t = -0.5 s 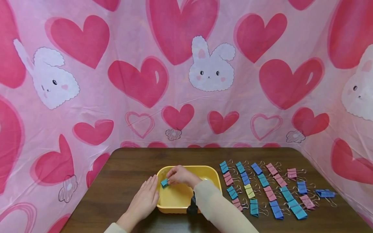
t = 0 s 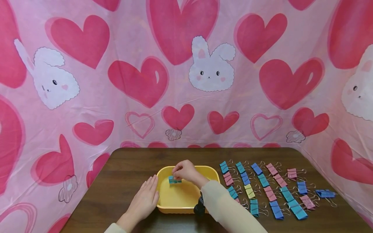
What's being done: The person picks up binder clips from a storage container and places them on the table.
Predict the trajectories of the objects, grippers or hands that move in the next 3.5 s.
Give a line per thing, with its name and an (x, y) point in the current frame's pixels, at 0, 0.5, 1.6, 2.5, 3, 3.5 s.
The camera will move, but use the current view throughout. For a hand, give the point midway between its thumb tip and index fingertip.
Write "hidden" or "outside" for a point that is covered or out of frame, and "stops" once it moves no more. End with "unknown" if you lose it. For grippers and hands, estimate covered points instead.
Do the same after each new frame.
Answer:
teal binder clip: (174, 179) (184, 168) (248, 154) (323, 197) (327, 209) (326, 209)
right hand: (172, 176) (184, 162) (260, 149) (342, 193) (344, 207) unknown

